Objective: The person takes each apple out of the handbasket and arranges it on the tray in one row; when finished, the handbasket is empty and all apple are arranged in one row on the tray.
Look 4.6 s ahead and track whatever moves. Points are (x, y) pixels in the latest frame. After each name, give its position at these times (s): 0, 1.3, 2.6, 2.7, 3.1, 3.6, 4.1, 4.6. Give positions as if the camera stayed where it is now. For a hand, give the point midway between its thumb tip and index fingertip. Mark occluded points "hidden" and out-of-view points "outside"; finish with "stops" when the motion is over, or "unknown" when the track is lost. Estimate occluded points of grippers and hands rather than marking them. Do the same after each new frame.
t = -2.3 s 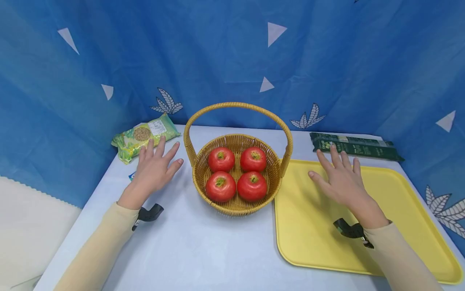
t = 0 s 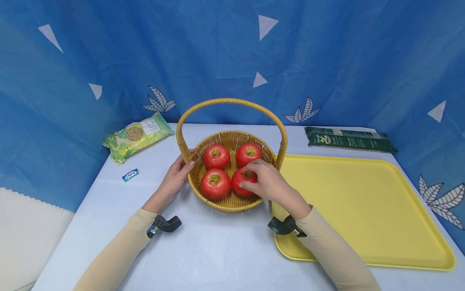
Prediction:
red apple: (245, 184) (241, 189) (244, 187) (246, 185) (271, 179) (302, 175) (302, 176) (294, 182)
right hand: (240, 181) (236, 196) (239, 193) (242, 191) (271, 185) (308, 180) (306, 180) (297, 187)

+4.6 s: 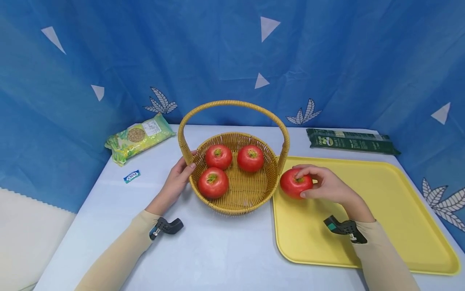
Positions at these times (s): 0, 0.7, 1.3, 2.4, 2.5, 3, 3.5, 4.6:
right hand: (299, 189) (297, 190) (299, 186) (313, 174) (308, 178) (257, 187) (216, 180) (211, 186)

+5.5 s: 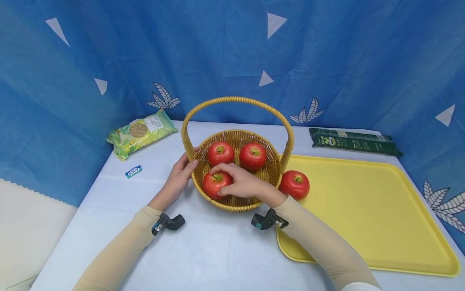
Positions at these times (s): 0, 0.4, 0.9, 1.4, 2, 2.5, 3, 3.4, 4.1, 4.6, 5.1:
red apple: (217, 184) (218, 185) (219, 186) (221, 186) (241, 179) (293, 188) (336, 177) (330, 176) (327, 183) (328, 185) (328, 188)
right hand: (213, 185) (213, 187) (213, 189) (215, 189) (235, 182) (293, 191) (339, 177) (331, 175) (327, 184) (328, 187) (331, 189)

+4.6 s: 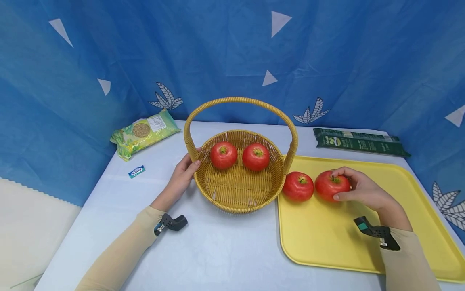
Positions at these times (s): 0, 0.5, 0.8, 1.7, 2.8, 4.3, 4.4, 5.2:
right hand: (333, 188) (336, 191) (337, 190) (343, 176) (324, 178) (221, 156) (219, 158) (213, 165)

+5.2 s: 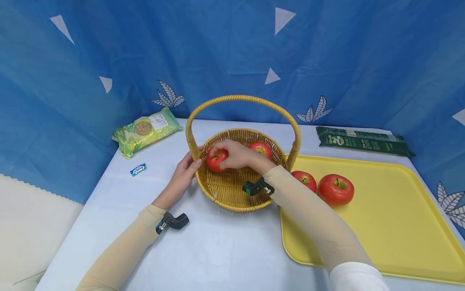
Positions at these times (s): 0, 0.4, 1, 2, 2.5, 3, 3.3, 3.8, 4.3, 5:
red apple: (218, 159) (219, 160) (218, 160) (218, 160) (221, 159) (231, 157) (242, 162) (270, 176) (305, 185) (369, 182)
right hand: (214, 163) (214, 163) (213, 163) (213, 162) (214, 161) (226, 162) (237, 168) (268, 188) (306, 197) (373, 187)

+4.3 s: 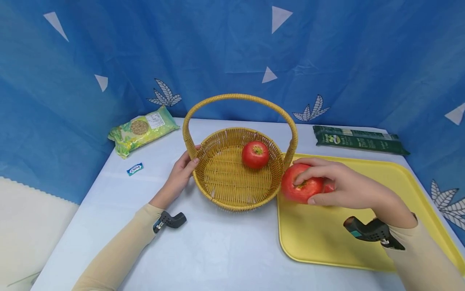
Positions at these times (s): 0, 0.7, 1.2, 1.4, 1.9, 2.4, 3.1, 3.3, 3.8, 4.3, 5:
red apple: (302, 184) (365, 180) (379, 182) (379, 184) (372, 189) (369, 192) (365, 193) stops
right hand: (303, 195) (369, 185) (385, 184) (385, 184) (378, 188) (373, 192) (369, 194) (369, 194) (371, 194) (370, 196) (372, 190)

